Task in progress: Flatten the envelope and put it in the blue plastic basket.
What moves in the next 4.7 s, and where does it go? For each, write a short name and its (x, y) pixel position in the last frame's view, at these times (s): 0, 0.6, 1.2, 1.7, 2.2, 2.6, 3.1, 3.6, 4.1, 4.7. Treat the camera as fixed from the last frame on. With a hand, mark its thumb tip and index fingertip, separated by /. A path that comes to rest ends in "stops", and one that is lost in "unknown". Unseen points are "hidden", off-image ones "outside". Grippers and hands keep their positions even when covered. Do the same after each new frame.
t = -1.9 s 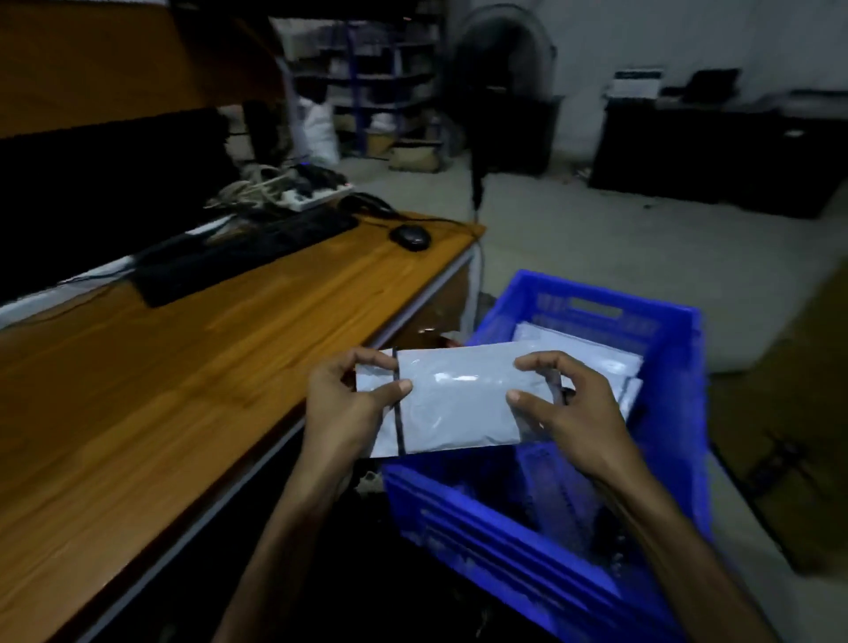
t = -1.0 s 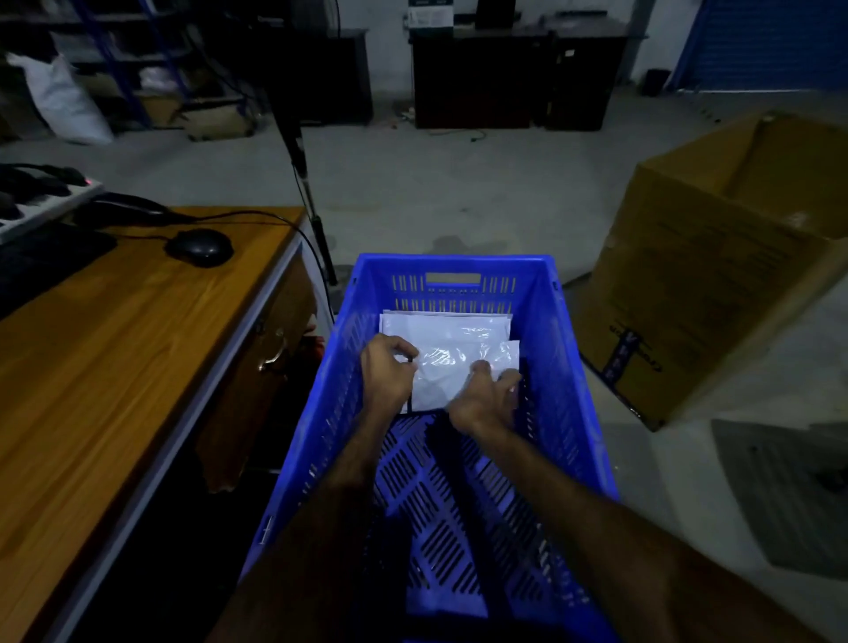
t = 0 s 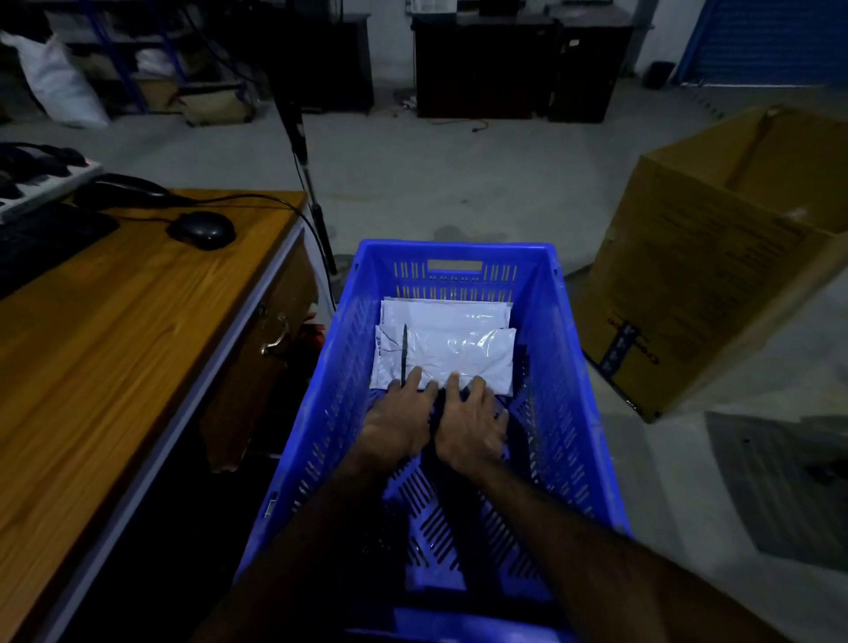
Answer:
white plastic envelope with black stripe: (444, 358) (441, 377) (441, 377) hidden hidden hidden hidden hidden hidden hidden
left hand: (427, 423)/(433, 379) (420, 431)/(408, 385) outside unknown
right hand: (435, 427)/(458, 372) (424, 434)/(443, 394) outside unknown

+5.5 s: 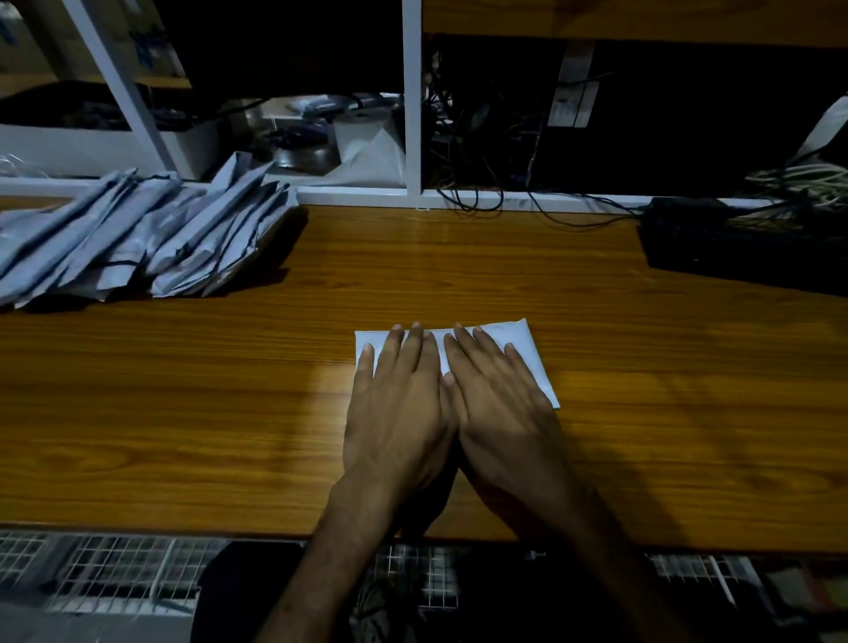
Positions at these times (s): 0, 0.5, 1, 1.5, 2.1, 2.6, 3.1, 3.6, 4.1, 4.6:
white plastic envelope: (453, 367) (449, 370) (448, 369) (446, 368) (444, 371) (447, 369) (457, 385) (453, 371) stops
left hand: (442, 373)/(431, 330) (443, 372)/(422, 326) (439, 371)/(404, 324) (437, 367)/(379, 322) (381, 373)/(347, 330) (340, 387)/(329, 345) (445, 321)/(412, 294) (437, 334)/(393, 305) (426, 334)/(385, 301) (401, 335)/(362, 302)
right hand: (457, 373)/(457, 339) (455, 372)/(464, 338) (452, 371)/(477, 331) (453, 370)/(507, 326) (505, 362)/(524, 324) (552, 364)/(550, 331) (448, 319)/(449, 306) (448, 327)/(458, 308) (465, 325)/(475, 306) (490, 325)/(495, 309)

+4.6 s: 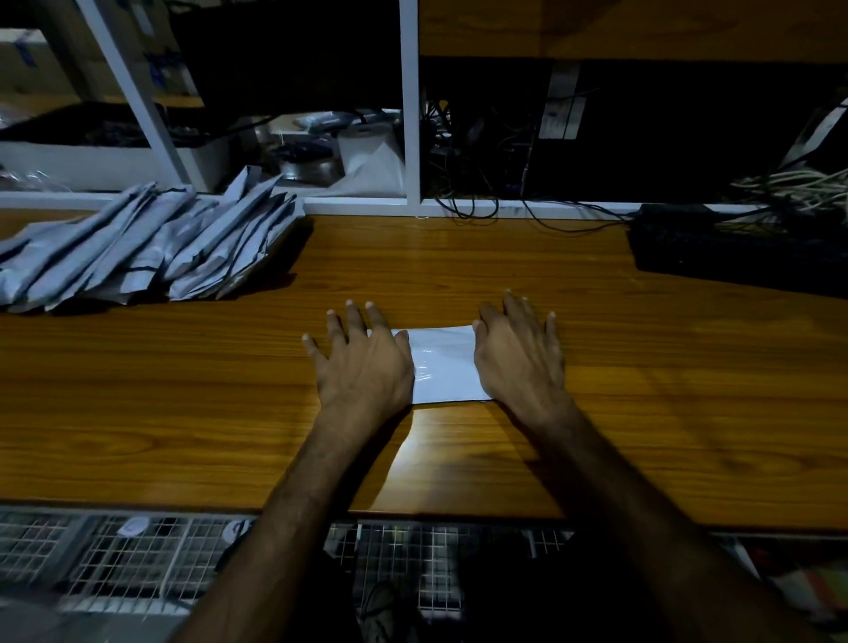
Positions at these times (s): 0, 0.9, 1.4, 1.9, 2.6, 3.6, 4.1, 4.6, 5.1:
white plastic envelope: (444, 365) (446, 364) (446, 364) (447, 374) (450, 371) (449, 369) (451, 368) (466, 370) (471, 367)
left hand: (400, 333)/(364, 303) (348, 343)/(324, 312) (431, 312)/(400, 288) (437, 325)/(416, 292) (421, 330)/(407, 297) (377, 335)/(363, 302) (361, 345)/(350, 316) (426, 376)/(396, 322) (424, 398)/(414, 342)
right hand: (483, 324)/(490, 310) (545, 317)/(537, 318) (441, 304)/(443, 302) (445, 321)/(451, 301) (467, 319)/(468, 302) (514, 319)/(517, 306) (540, 313)/(536, 314) (488, 375)/(533, 311) (512, 388)/(534, 338)

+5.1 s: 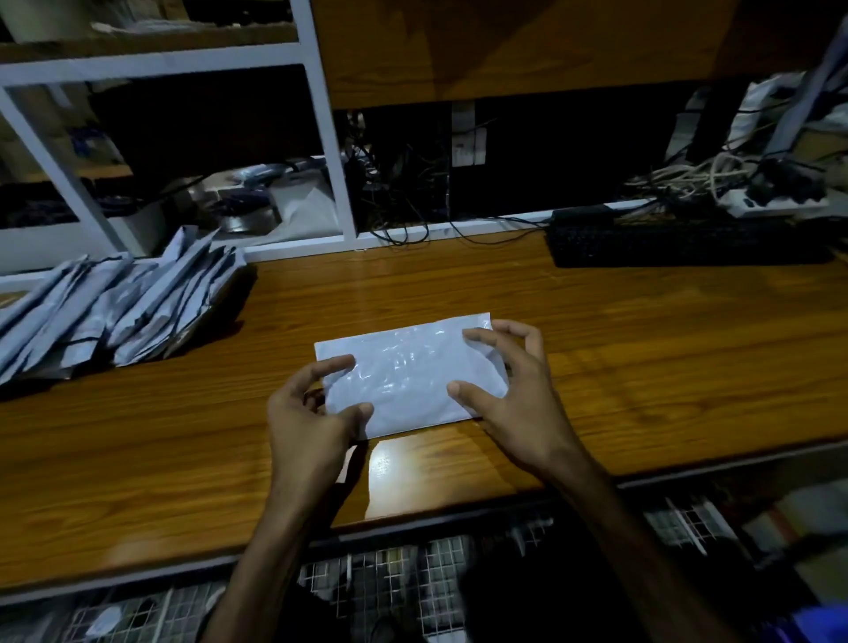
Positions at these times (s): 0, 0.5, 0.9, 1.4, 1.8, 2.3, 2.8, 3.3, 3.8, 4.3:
white plastic envelope: (408, 375) (645, 481) outside outside outside outside outside outside outside hidden
left hand: (374, 413)/(356, 363) (551, 468)/(547, 426) outside outside outside outside outside outside outside (385, 460)/(390, 413)
right hand: (451, 388)/(463, 341) (694, 533)/(704, 508) outside outside outside outside outside outside outside (487, 438)/(474, 395)

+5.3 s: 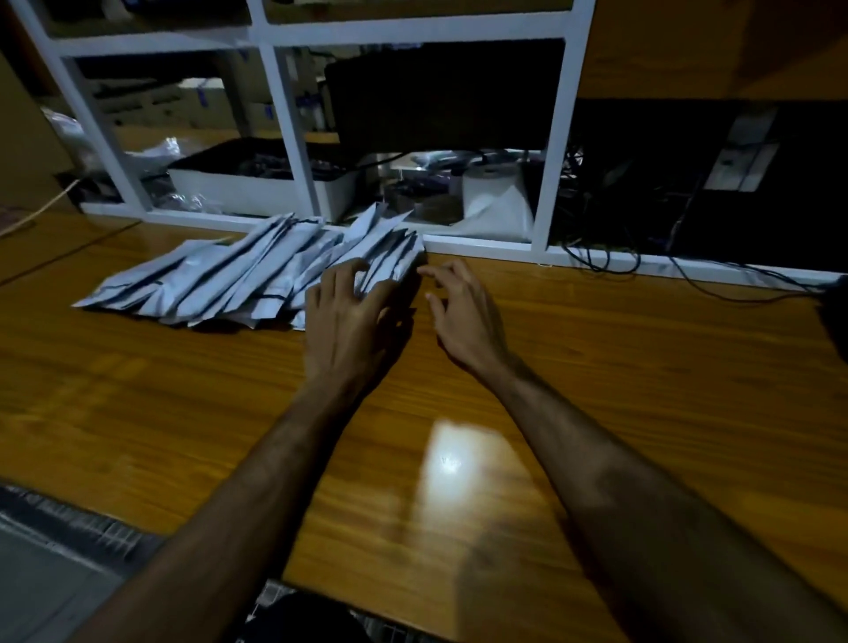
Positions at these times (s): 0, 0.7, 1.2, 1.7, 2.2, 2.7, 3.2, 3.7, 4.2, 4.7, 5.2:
wrinkled white plastic envelope: (401, 265) (421, 294) (518, 369) (578, 441) (585, 453) (575, 453) stops
left hand: (402, 322)/(388, 292) (407, 318)/(393, 295) (455, 370)/(459, 365) (476, 472)/(479, 455) (559, 423)/(558, 388) (567, 437)/(569, 389) (578, 455)/(562, 395) (579, 454)/(556, 395) (572, 455)/(527, 386) (581, 468)/(486, 382) (521, 458)/(459, 381)
right hand: (428, 294)/(422, 265) (450, 291)/(442, 283) (576, 395)/(580, 384) (631, 501)/(633, 495) (613, 421)/(611, 389) (585, 442)/(576, 389) (596, 457)/(585, 392) (593, 454)/(589, 399) (585, 451)/(622, 405) (594, 457)/(673, 413) (651, 469)/(705, 420)

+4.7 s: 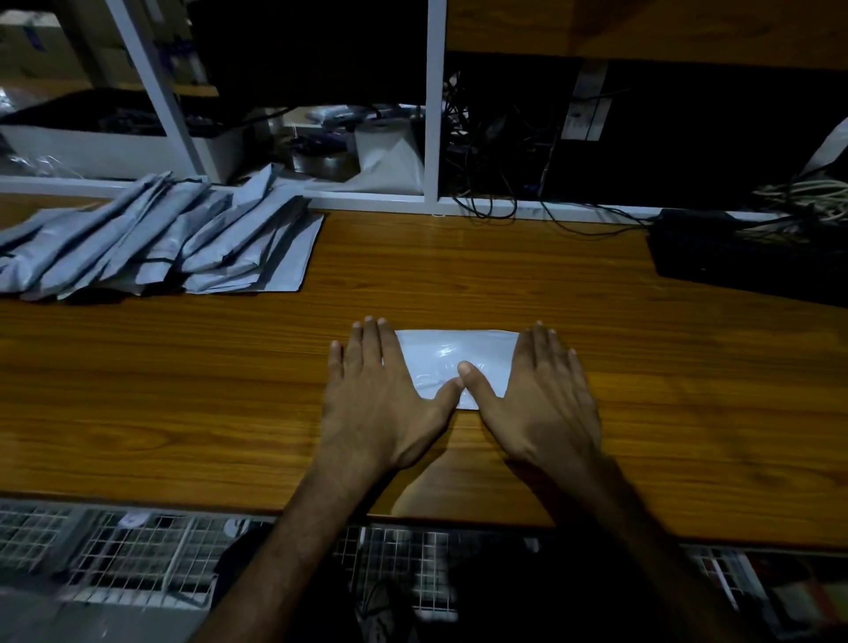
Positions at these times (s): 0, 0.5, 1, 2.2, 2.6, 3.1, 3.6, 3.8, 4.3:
left hand: (458, 373)/(381, 318) (409, 372)/(355, 319) (345, 383)/(327, 336) (425, 347)/(405, 305) (406, 345)/(388, 300) (374, 346)/(361, 304) (330, 355)/(322, 331) (350, 349)/(341, 328) (437, 325)/(435, 309)
right hand: (467, 363)/(531, 323) (510, 365)/(554, 325) (573, 370)/(569, 331) (449, 345)/(457, 314) (476, 346)/(489, 315) (517, 350)/(524, 316) (562, 351)/(564, 325) (548, 343)/(550, 323) (452, 328)/(446, 318)

